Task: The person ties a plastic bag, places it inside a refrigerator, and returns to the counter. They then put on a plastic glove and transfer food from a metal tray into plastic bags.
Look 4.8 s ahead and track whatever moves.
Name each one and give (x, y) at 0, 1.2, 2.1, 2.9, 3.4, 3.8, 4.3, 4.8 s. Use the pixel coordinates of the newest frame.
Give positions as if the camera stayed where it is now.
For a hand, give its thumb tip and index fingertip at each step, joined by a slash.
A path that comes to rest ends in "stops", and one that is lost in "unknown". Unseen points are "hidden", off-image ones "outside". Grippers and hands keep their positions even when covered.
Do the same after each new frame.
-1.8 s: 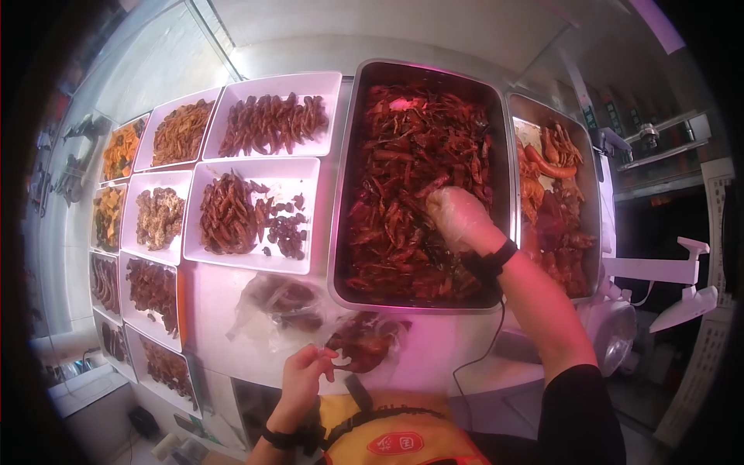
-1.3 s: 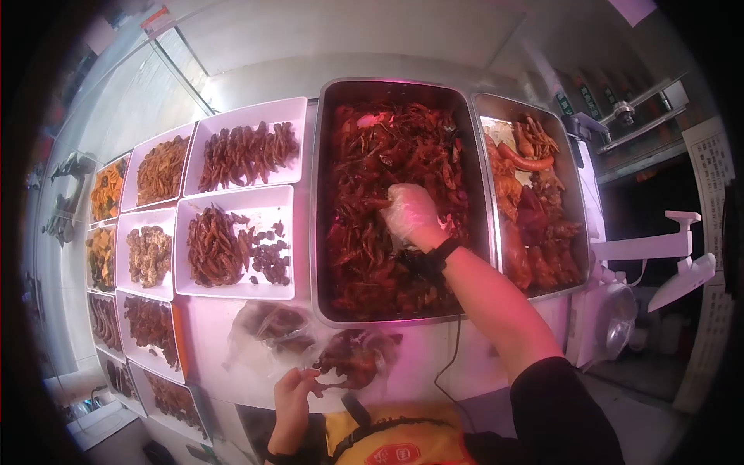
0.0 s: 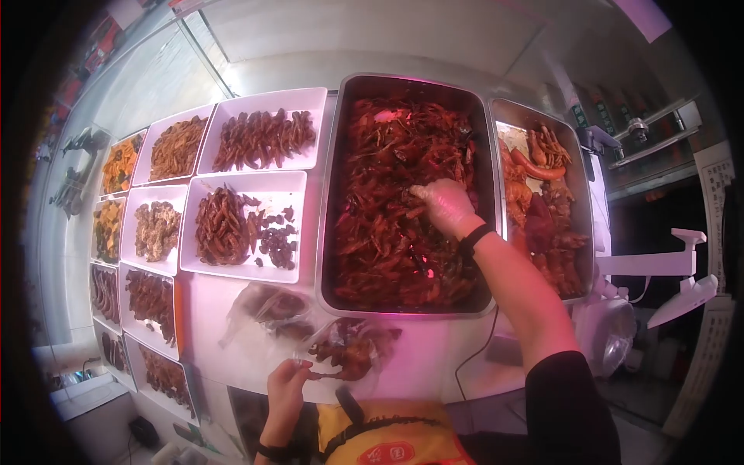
clear plastic bag of reddish meat: (351, 349) (374, 347) (366, 345) stops
left hand: (306, 372)/(310, 366) (343, 361)/(351, 353) (262, 370)/(249, 359) (206, 327)/(216, 313) (208, 329)/(216, 313) (211, 326)/(219, 311) (217, 326)/(223, 312) (220, 326)/(226, 314)
right hand: (432, 200)/(426, 197) (409, 261)/(401, 256) (417, 265)/(415, 254) (238, 342)/(231, 328) (329, 268)/(328, 265) (373, 260)/(377, 252) (426, 277)/(425, 276) (429, 222)/(427, 219)

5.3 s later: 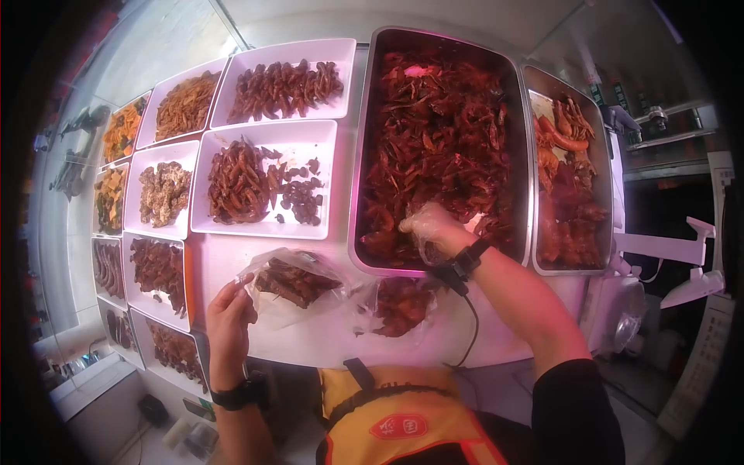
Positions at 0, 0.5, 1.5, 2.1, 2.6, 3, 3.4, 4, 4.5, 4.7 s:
clear plastic bag of brown braised pieces: (293, 286) (296, 285) (298, 284) (293, 287) (288, 290) (268, 286) (291, 287) stops
handful of braised meat pieces: hidden hidden (472, 201) (436, 218) (390, 220) (274, 283) hidden hidden hidden hidden
left hand: (244, 293)/(250, 276) (242, 294)/(248, 279) (244, 290)/(250, 276) (241, 296)/(247, 281) (235, 293)/(241, 273) (227, 295)/(228, 269) (232, 289)/(233, 264) (238, 287)/(241, 266) stops
right hand: (405, 226)/(411, 224) (413, 200)/(412, 204) (469, 210)/(471, 201) (434, 237)/(430, 229) (372, 246)/(365, 221) (288, 292)/(291, 286) (463, 248)/(456, 247) (399, 196)/(390, 210) (492, 174)/(486, 185) (471, 190)/(465, 185)

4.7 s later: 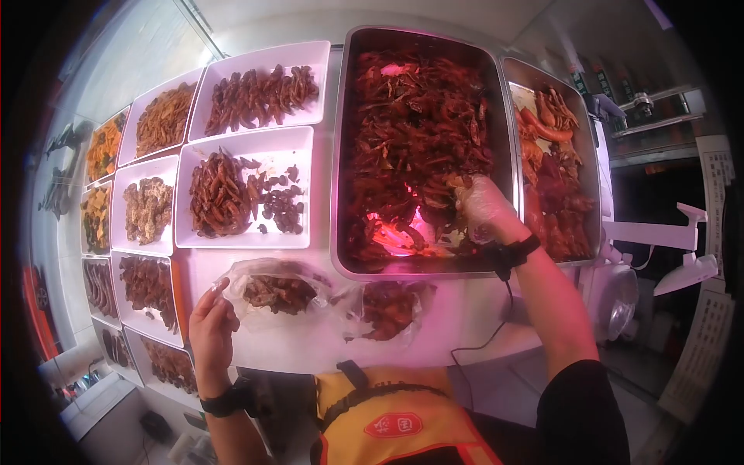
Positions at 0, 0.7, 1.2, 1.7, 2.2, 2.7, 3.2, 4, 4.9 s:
clear plastic bag of reddish meat: (388, 310) (388, 310) (388, 310) (388, 310) (388, 310) (388, 310) (388, 310) (361, 320) (387, 310)
left hand: (223, 301)/(226, 281) (223, 305)/(227, 289) (224, 302)/(227, 285) (223, 304)/(226, 288) (222, 303)/(226, 288) (222, 302)/(227, 287) (323, 347)/(304, 334) (320, 337)/(322, 335) (225, 306)/(223, 308)
right hand: (453, 189)/(447, 184) (435, 233)/(420, 217) (436, 229)/(409, 211) (455, 253)/(448, 248) (422, 166)/(417, 145) (405, 145)/(402, 136) (424, 182)/(430, 172) (359, 344)/(364, 339) (444, 238)/(453, 217)

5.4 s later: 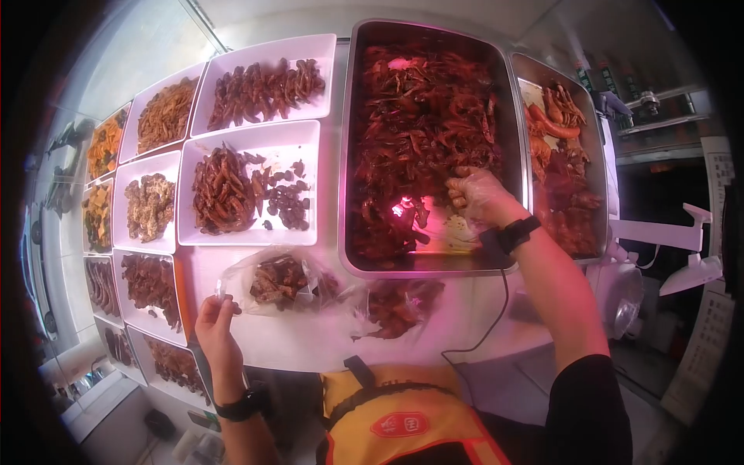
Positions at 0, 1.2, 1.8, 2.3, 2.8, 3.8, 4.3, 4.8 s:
left hand: (228, 302)/(227, 303) (228, 303)/(226, 300) (226, 303)/(224, 303) (227, 308)/(225, 307) (224, 303)/(225, 305) (226, 301)/(226, 300) (223, 303)/(223, 302) (221, 297)/(224, 280)
right hand: (447, 196)/(445, 174) (402, 170)/(394, 153) (479, 225)/(476, 199) (437, 217)/(439, 202) (412, 225)/(407, 214) (493, 212)/(493, 202) (482, 207)/(483, 197) (465, 170)/(466, 161)

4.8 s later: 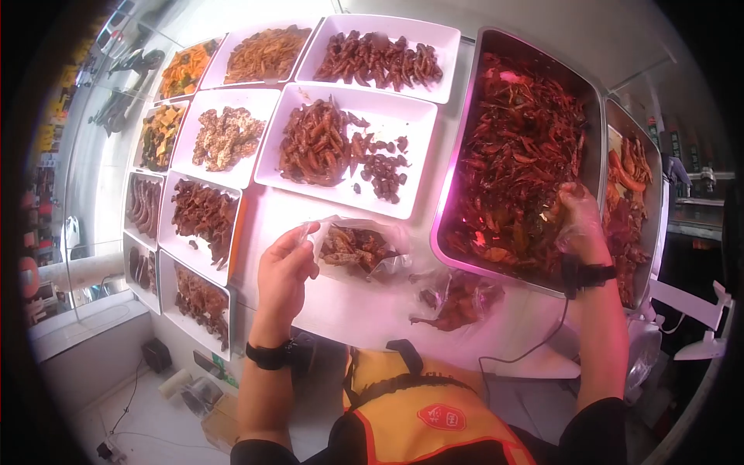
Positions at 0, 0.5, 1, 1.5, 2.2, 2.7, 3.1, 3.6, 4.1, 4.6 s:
clear plastic bag of brown braised pieces: (358, 249) (338, 249) (354, 255) (355, 254) (361, 250) stops
handful of braised meat pieces: hidden hidden hidden hidden (535, 203) (546, 216) (543, 260) (538, 254) hidden hidden
left hand: (307, 243)/(313, 227) (290, 258)/(296, 228) (296, 259)/(297, 229) (303, 256)/(305, 233) (423, 326)/(416, 311) (451, 316)/(437, 309) (429, 309)/(424, 307) (426, 300)/(434, 303) (423, 300)/(426, 299) (419, 296)/(419, 294)
right hand: (559, 192)/(562, 185) (338, 258)/(336, 252) (538, 224)/(541, 210) (526, 208)/(527, 199) (526, 202)/(531, 207) (541, 220)/(545, 212) (535, 266)/(537, 257) (532, 269)/(530, 260) (503, 184)/(497, 181) (550, 231)/(547, 223)

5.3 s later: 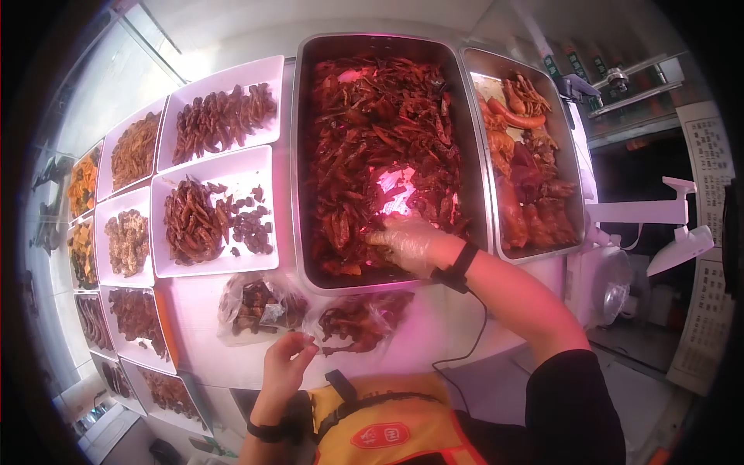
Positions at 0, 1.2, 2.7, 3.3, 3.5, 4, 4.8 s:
left hand: (314, 349)/(308, 342) (304, 354)/(304, 349) (291, 359)/(290, 354) (262, 359)/(240, 352) (260, 353)/(237, 350) stops
right hand: (398, 252)/(373, 236) (357, 195)/(348, 162) (420, 241)/(420, 207) (416, 217)/(413, 205) (382, 230)/(377, 215) (342, 174)/(324, 152) (325, 143)/(322, 138)

